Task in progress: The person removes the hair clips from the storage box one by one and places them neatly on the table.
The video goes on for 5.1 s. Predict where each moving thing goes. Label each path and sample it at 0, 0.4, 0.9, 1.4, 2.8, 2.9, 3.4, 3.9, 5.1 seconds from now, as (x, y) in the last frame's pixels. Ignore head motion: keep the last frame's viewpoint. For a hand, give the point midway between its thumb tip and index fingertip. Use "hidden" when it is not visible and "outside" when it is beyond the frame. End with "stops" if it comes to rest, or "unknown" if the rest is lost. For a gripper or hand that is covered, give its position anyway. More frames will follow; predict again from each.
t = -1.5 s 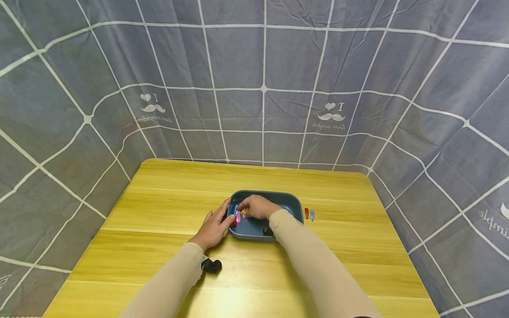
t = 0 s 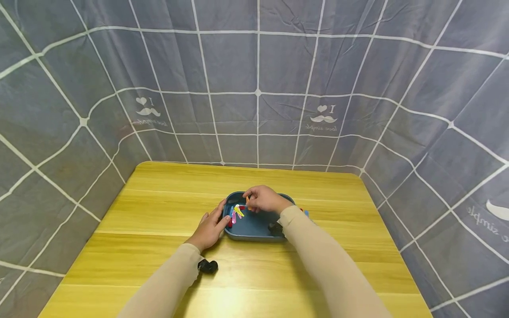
orange hair clip: (247, 201) (257, 195) (271, 191) (285, 190) (317, 194) (319, 196) (322, 206) (318, 212) (316, 215)
right hand: (242, 201) (251, 198) (265, 195) (280, 190) (312, 193) (314, 194) (319, 206) (315, 212) (313, 214)

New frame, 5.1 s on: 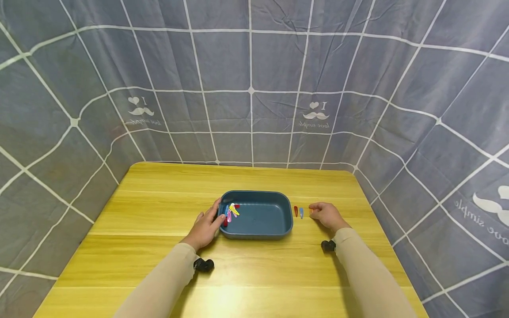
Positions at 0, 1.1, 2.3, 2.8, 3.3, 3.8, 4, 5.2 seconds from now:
right hand: (308, 212) (307, 212) (305, 213) (305, 212) (305, 213) (304, 213) (305, 213) (264, 189)

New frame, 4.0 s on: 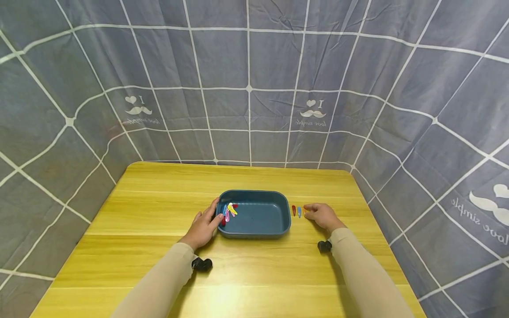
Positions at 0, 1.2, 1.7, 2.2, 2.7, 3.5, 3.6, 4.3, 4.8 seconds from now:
right hand: (302, 212) (262, 188) (250, 191) (239, 194) (232, 202) (227, 212) stops

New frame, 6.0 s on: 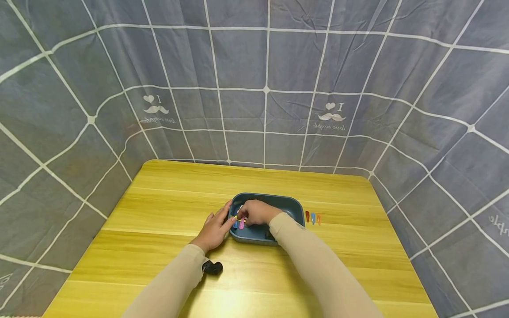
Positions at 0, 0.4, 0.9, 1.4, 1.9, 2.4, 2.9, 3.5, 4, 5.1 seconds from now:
light pink hair clip: hidden hidden hidden (242, 214) (250, 207) (265, 198) (288, 191) (316, 194) (329, 202) (329, 215)
right hand: (239, 224) (239, 221) (237, 220) (238, 214) (247, 207) (258, 199) (282, 191) (311, 193) (325, 202) (325, 216)

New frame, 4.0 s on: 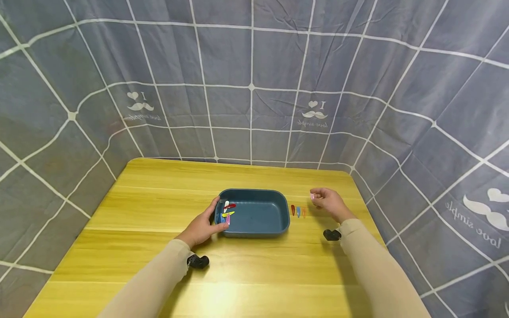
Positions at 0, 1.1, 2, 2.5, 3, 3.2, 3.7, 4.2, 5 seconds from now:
light pink hair clip: (313, 196) (313, 208) (311, 211) stops
right hand: (309, 196) (309, 210) stops

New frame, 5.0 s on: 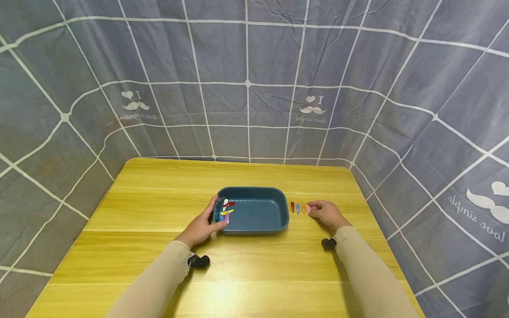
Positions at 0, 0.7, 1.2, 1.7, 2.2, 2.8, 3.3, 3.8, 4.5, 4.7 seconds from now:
right hand: (306, 209) (286, 187) (248, 192) (232, 200) (224, 208) (220, 216) (220, 217) (223, 216) (224, 213) (221, 209)

